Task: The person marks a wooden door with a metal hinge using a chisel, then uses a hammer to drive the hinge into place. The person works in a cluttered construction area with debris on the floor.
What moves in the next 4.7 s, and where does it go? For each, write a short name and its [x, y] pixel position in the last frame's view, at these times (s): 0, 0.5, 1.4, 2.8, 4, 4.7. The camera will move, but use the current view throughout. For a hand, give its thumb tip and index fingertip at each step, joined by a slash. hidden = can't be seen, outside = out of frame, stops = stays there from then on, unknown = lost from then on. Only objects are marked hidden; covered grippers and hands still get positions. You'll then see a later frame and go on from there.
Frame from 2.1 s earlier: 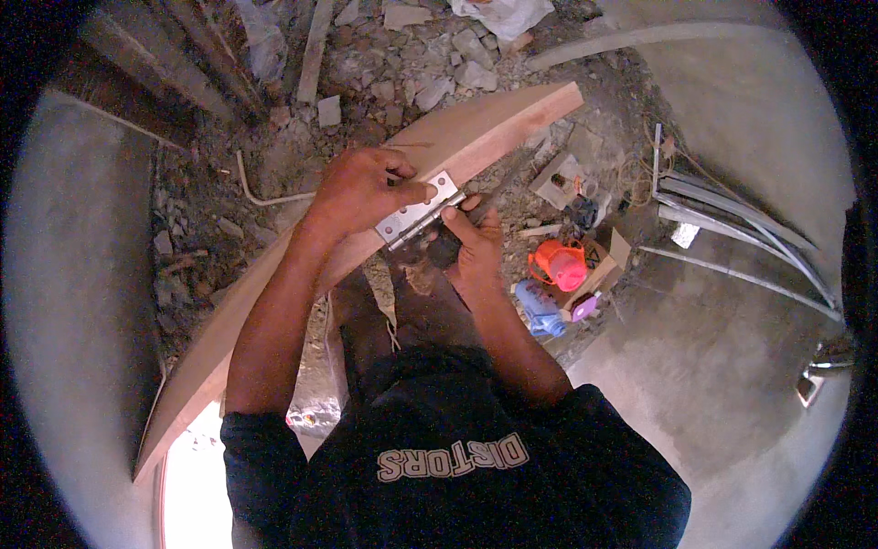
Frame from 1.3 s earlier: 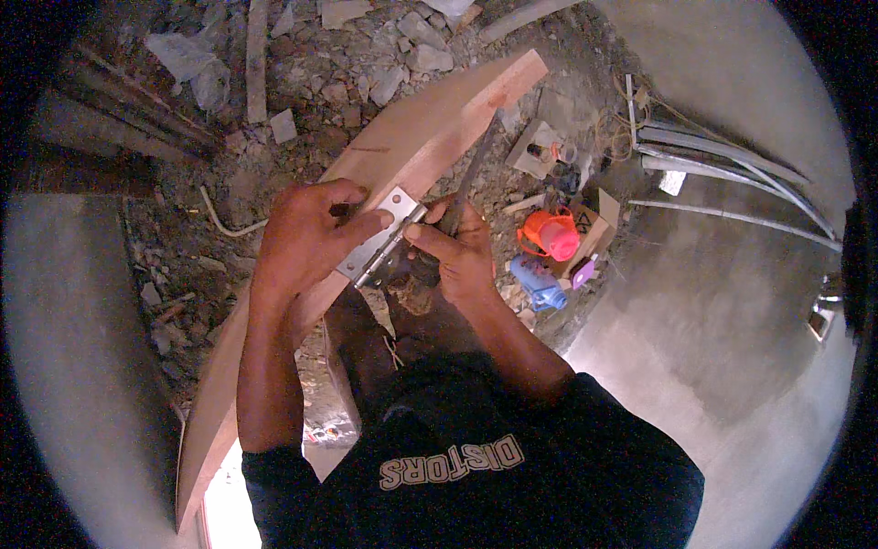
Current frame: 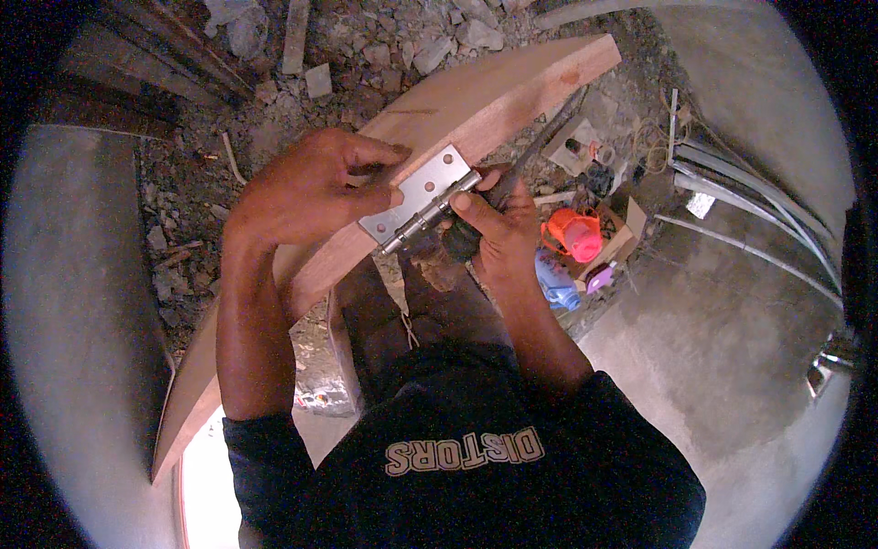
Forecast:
silver metal hinge: [420, 200] [419, 201] [426, 210] [433, 196] [476, 170] [459, 176]
steel chisel with black-wrapped handle: [506, 184] [505, 186] [521, 192] [513, 168] [527, 184] [501, 181]
left hand: [394, 200]/[396, 162] [393, 200]/[396, 160] [392, 200]/[395, 159] [401, 182]/[400, 154] [432, 180]/[419, 147] [430, 177]/[421, 142]
right hand: [452, 200]/[481, 187] [454, 198]/[480, 185] [472, 199]/[491, 188] [454, 180]/[489, 160] [485, 177]/[531, 158] [454, 185]/[516, 163]

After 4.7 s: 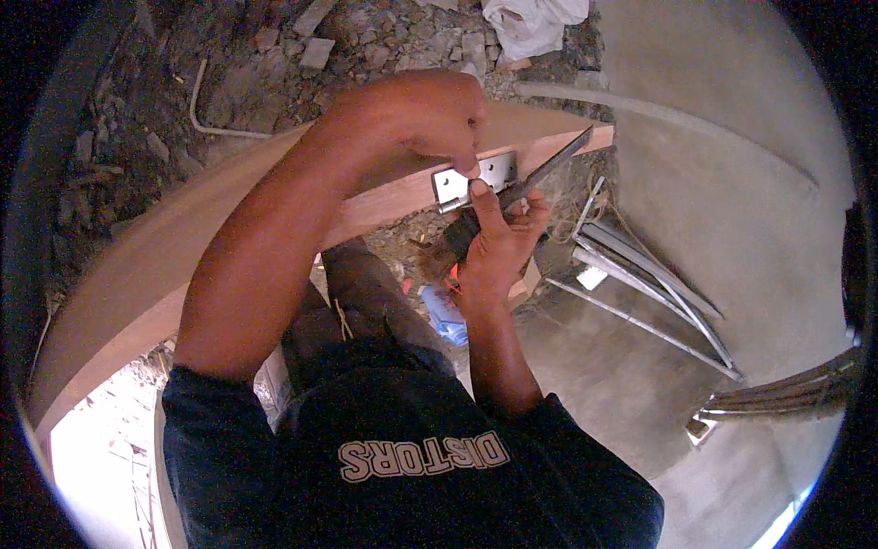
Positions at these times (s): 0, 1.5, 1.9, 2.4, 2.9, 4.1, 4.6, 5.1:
silver metal hinge: [475, 181] [478, 98] [314, 42] [285, 123] [290, 119] [284, 95] [241, 103] [273, 117]
steel chisel with black-wrapped handle: [509, 196] [519, 187] [404, 235] [377, 212] [391, 212] [334, 180] [292, 171] [462, 171]
left hand: [457, 172]/[452, 142] [493, 82]/[482, 84] [328, 52]/[322, 33] [287, 150]/[278, 117] [297, 144]/[283, 114] [302, 119]/[290, 120] [245, 126]/[246, 119] [271, 139]/[263, 117]
right hand: [477, 185]/[518, 188] [496, 180]/[523, 173] [387, 251]/[414, 222] [372, 217]/[410, 194] [385, 212]/[417, 188] [336, 179]/[379, 151] [358, 140]/[393, 118] [450, 184]/[455, 180]

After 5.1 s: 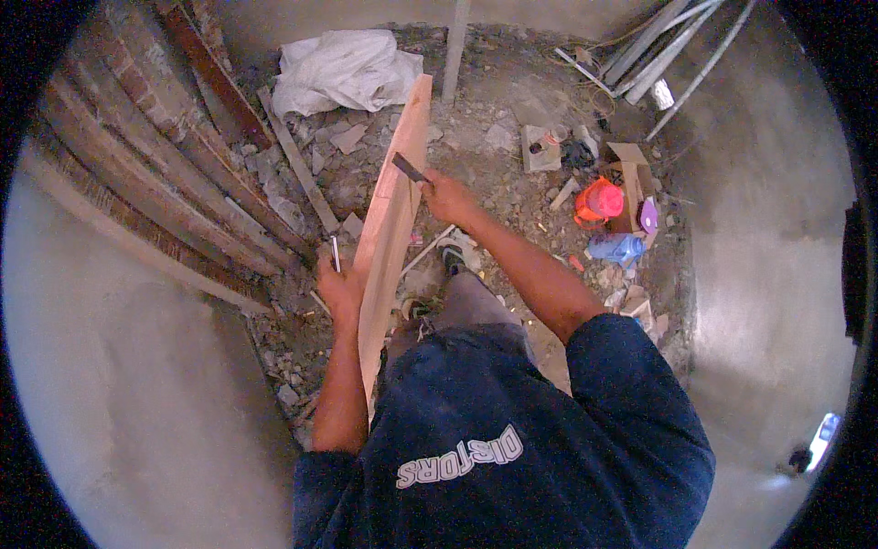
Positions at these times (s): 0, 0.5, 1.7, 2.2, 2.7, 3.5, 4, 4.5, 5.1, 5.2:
silver metal hinge: [335, 254] [331, 275] [330, 273] [324, 278] stops
steel chisel with black-wrapped handle: [418, 177] [412, 162] [400, 192] [406, 166] [398, 194] [408, 153] [399, 177] [402, 166] [392, 201] [391, 203]
left hand: [342, 260]/[333, 259] [343, 281]/[330, 281] [338, 279]/[325, 280] [336, 284]/[325, 284] stops
right hand: [421, 187]/[427, 183] [419, 174]/[426, 172] [407, 205]/[414, 200] [412, 178]/[419, 176] [410, 197]/[414, 192] [418, 164]/[419, 159] [407, 195]/[411, 187] [409, 186]/[411, 177] [404, 211]/[402, 204] [405, 209]/[400, 202]

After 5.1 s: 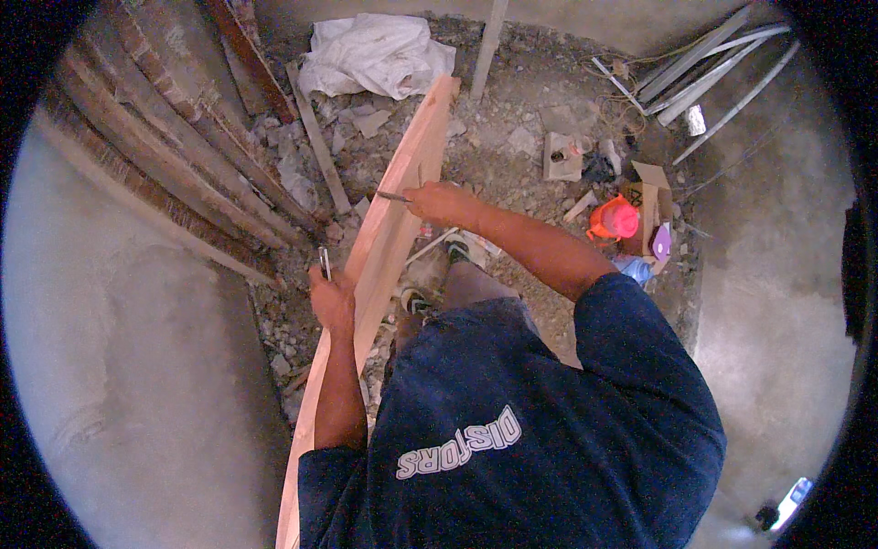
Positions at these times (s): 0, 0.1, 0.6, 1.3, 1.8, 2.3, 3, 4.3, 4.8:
silver metal hinge: [324, 262] [324, 266] [323, 267] [330, 267] [335, 265] [336, 265] [336, 263] [346, 253] [415, 226]
steel chisel with black-wrapped handle: [401, 198] [400, 200] [416, 164] [419, 166] [416, 159] [426, 158] [406, 199] [427, 217] [444, 212]
left hand: [334, 273]/[322, 272] [334, 272]/[322, 273] [332, 275]/[320, 277] [340, 276]/[325, 275] [347, 279]/[329, 274] [345, 276]/[328, 272] [343, 273]/[327, 272] [356, 248]/[343, 241] [431, 226]/[422, 220]
right hand: [411, 210]/[410, 202] [412, 207]/[409, 199] [422, 181]/[428, 178] [421, 183]/[428, 179] [421, 181]/[429, 174] [426, 172]/[435, 167] [408, 228]/[414, 210] [410, 216]/[417, 213] [419, 201]/[417, 195]

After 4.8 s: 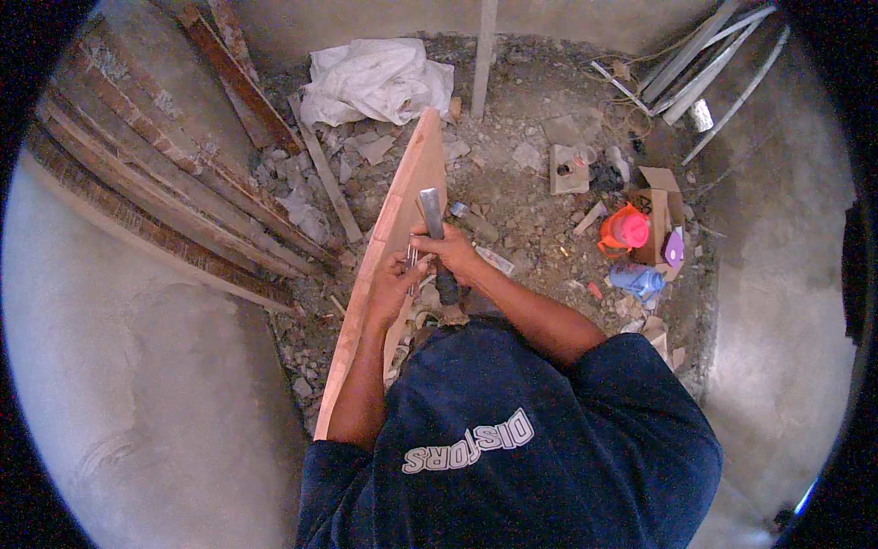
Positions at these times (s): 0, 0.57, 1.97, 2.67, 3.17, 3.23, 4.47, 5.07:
silver metal hinge: [412, 264] [403, 245] [398, 227] stops
steel chisel with black-wrapped handle: [439, 247] [439, 242] [430, 221] [430, 224] [434, 226] [434, 226] [429, 213] [425, 211]
thin pencil: hidden [419, 208] [419, 231] hidden hidden hidden hidden hidden
left hand: [425, 264]/[418, 257] [387, 230]/[401, 236] [385, 232]/[381, 232] [388, 222]/[385, 228] [391, 222]/[386, 227] [391, 222]/[387, 227] [393, 220]/[386, 225] [390, 231]/[385, 228]
right hand: [414, 239]/[413, 231] [415, 231]/[416, 225] [408, 211]/[410, 207] [409, 212]/[411, 207] [413, 214]/[414, 213] [413, 211]/[415, 211] [403, 202]/[412, 201] [401, 203]/[410, 201]

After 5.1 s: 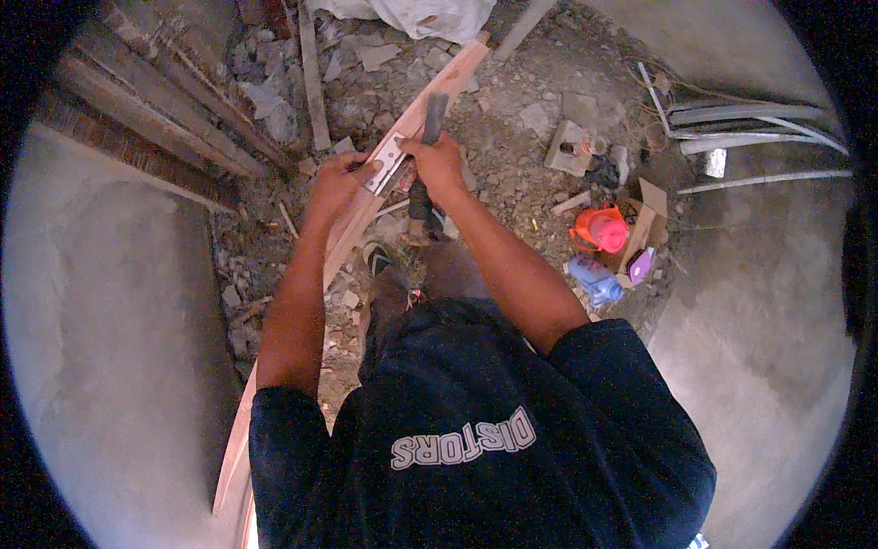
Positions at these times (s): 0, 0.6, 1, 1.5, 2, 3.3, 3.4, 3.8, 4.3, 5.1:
silver metal hinge: [386, 163] [387, 163] [381, 164] [387, 187] [266, 240] [313, 205] [314, 205] stops
steel chisel with black-wrapped handle: [425, 159] [422, 163] [421, 163] [442, 184] [450, 268] [377, 227] [375, 228] [374, 211] [363, 234] [397, 214]
thin pencil: hidden hidden hidden [407, 201] hidden [280, 265] [280, 266] hidden hidden [277, 268]
left hand: [376, 169]/[369, 162] [368, 183]/[365, 168] [376, 173]/[366, 165] [383, 202]/[363, 168] [294, 237]/[282, 236] [313, 226]/[308, 203] stops
right hand: [401, 141]/[412, 141] [399, 148]/[414, 139] [397, 148]/[409, 141] [409, 176]/[422, 175] [432, 243]/[431, 242] [361, 244]/[390, 210] [363, 241]/[391, 210] [361, 221]/[388, 193] [347, 244]/[379, 211] [374, 239]/[397, 217]

